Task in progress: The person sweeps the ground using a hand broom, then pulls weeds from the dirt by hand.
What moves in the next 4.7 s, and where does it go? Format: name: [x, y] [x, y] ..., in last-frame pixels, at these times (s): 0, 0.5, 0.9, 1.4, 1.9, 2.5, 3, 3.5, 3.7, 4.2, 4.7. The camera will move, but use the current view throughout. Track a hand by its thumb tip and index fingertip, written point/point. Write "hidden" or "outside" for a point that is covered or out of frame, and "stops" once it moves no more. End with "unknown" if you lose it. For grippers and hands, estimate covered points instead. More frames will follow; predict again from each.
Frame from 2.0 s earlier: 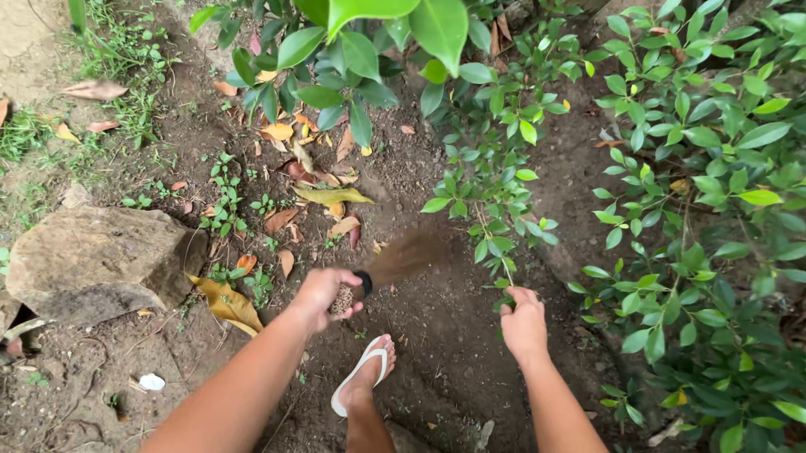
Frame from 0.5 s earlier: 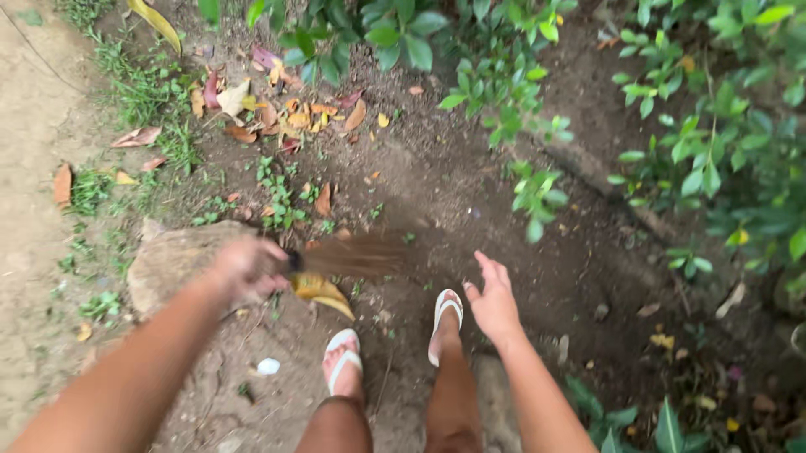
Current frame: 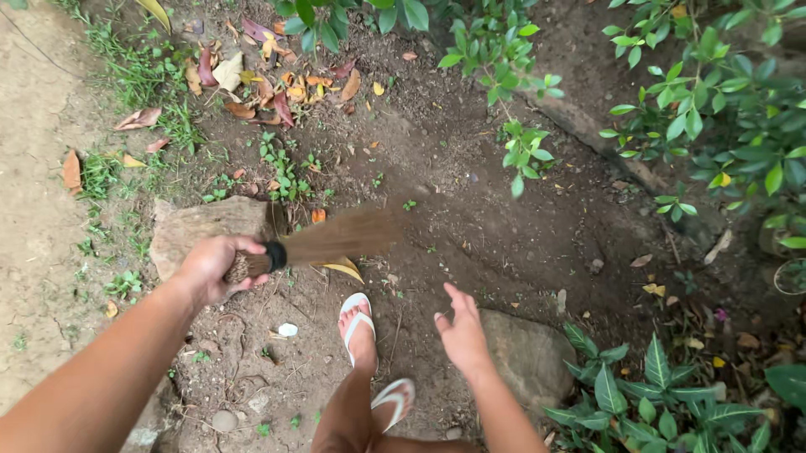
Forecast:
stick hand broom: [315, 244] [289, 238] [269, 225] [316, 315] [259, 334] [183, 273] [168, 154] [118, 143] [145, 207] [114, 197] [96, 203]
large yellow-brown leaf: [340, 267] [348, 247] [378, 312] [397, 290] [295, 101] stops
left hand: [260, 250]/[268, 241] [229, 273]/[233, 249] [225, 256]/[233, 239] [266, 322]/[277, 316] [190, 333]/[207, 316] [135, 262]/[151, 259] [126, 191]/[133, 169] [91, 196]/[98, 178] [80, 212]/[96, 201] [43, 220]/[59, 205] [21, 233]/[45, 217]
right hand: [439, 316]/[448, 284] [427, 341]/[435, 309] [418, 370]/[430, 339] [390, 421]/[407, 389] [346, 412]/[365, 382] [256, 389]/[280, 358] [226, 373]/[251, 340] [210, 355]/[236, 323] [199, 347]/[225, 312] [188, 339]/[210, 303] [179, 334]/[199, 297]

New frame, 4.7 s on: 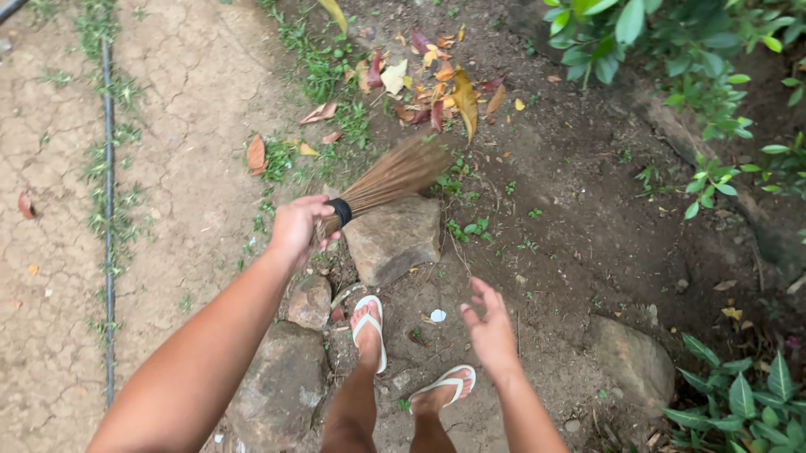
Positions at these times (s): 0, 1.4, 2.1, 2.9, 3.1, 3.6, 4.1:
stick hand broom: [375, 186] [391, 440] [395, 409] [353, 399] [356, 430] [497, 413] [359, 383]
left hand: [325, 208]/[326, 195] outside [364, 440]/[362, 433] [332, 435]/[344, 431] outside outside/[479, 441] [338, 440]/[338, 416]
right hand: [463, 307]/[472, 277] outside/[524, 450] outside outside/[458, 422] outside/[456, 417] [488, 437]/[487, 404] [459, 443]/[457, 410]

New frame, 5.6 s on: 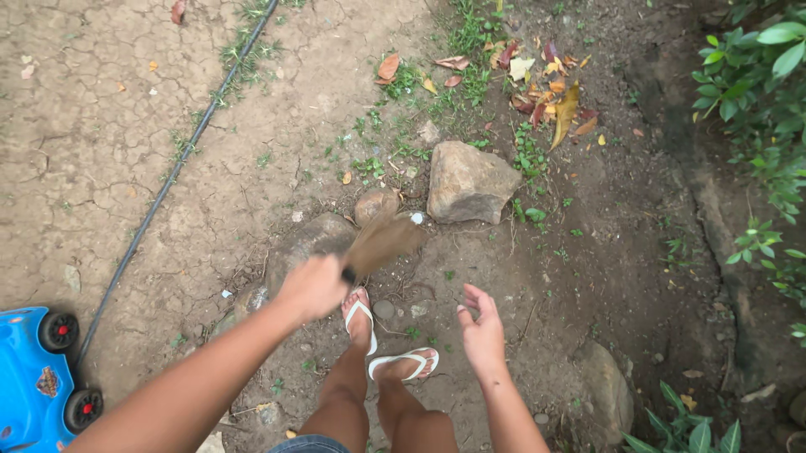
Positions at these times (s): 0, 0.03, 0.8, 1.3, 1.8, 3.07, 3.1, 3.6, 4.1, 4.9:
stick hand broom: [369, 253] [368, 260] [394, 263] [391, 235] [403, 202] [346, 240] [347, 244] [358, 238] [452, 187] [370, 232]
small white cap: [417, 218] [417, 218] [417, 218] [415, 170] [414, 120] hidden hidden hidden hidden hidden
left hand: [343, 283]/[343, 277] [342, 291]/[342, 285] [366, 282]/[366, 275] [364, 288]/[366, 267] [379, 216]/[377, 214] [346, 288]/[347, 285] [348, 293]/[350, 290] [365, 295]/[359, 286] [476, 237]/[466, 229] [423, 234]/[410, 236]
right hand: [461, 309]/[467, 285] [461, 308]/[467, 285] [463, 310]/[468, 285] [463, 309]/[469, 285] [464, 312]/[469, 288] [469, 270]/[462, 248] [470, 268]/[463, 247] [478, 259]/[469, 239] [509, 237]/[505, 215] [494, 231]/[488, 211]

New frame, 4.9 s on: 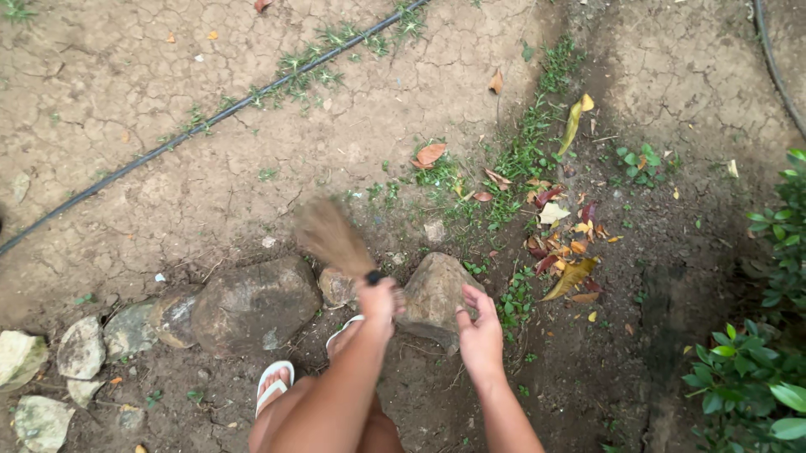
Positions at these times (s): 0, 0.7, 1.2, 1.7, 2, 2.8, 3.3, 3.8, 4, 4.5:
stick hand broom: [345, 249] [403, 212] [378, 176] [438, 133] [408, 128] [541, 152] [512, 124] [584, 45] [531, 67] [580, 72]
left hand: [394, 278]/[381, 273] [438, 223]/[438, 227] [403, 226]/[393, 213] [435, 194]/[426, 183] [445, 158]/[443, 165] [480, 155]/[488, 161] [523, 94]/[513, 104] [580, 1]/[562, 19] [546, 30]/[529, 40] [563, 31]/[553, 46]
right hand: [460, 310]/[465, 287] [465, 291]/[473, 267] [475, 274]/[488, 253] [499, 237]/[515, 219] [497, 227]/[515, 212] [523, 236]/[547, 251] [502, 136]/[509, 153] [509, 61]/[514, 82] [511, 51]/[517, 73] [489, 57]/[494, 78]

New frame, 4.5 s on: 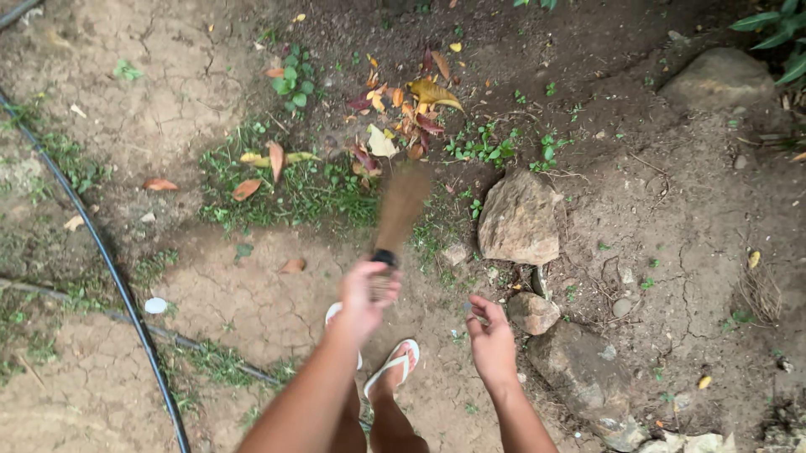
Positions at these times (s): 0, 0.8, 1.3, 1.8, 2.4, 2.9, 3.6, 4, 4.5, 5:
stick hand broom: [395, 224] [423, 193] [617, 164] [669, 148] [615, 126] [606, 122] stops
left hand: [381, 263]/[383, 258] [421, 239]/[398, 213] [565, 241]/[553, 194] [576, 152]/[560, 145] [535, 105]/[536, 101] [539, 114]/[538, 116] [528, 118]/[527, 120] [530, 101]/[527, 102] [527, 122]/[528, 123] [557, 116]/[556, 115]
right hand: [470, 315]/[472, 298] [515, 284]/[518, 264] [594, 209]/[574, 207] [596, 177]/[604, 178] [566, 140]/[570, 145] [551, 141]/[559, 144] [556, 145]/[560, 149] [553, 142]/[557, 145] stops

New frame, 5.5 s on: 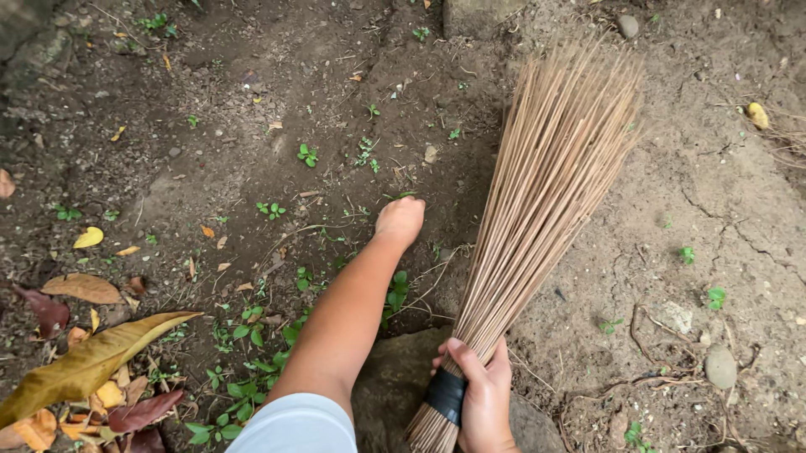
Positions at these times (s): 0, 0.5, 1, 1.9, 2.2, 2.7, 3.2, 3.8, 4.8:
stick hand broom: [520, 245] [521, 247] [522, 247] [517, 247] [515, 248] [520, 248] [517, 250] [504, 254] [502, 264]
left hand: [413, 212]/[417, 212] [443, 247]/[425, 240] [444, 193]/[440, 195] [431, 194]/[415, 196] [415, 208]/[417, 202] [400, 192]/[394, 188] [389, 205]/[392, 208] [363, 265]/[361, 261] [377, 303]/[378, 301]
right hand: [456, 343]/[466, 331] [460, 338]/[466, 330] [459, 339]/[467, 330] [455, 343]/[462, 333] [452, 343]/[459, 334] [462, 340]/[467, 331] [460, 342]/[466, 333] [453, 341]/[460, 339] [442, 344]/[451, 337]

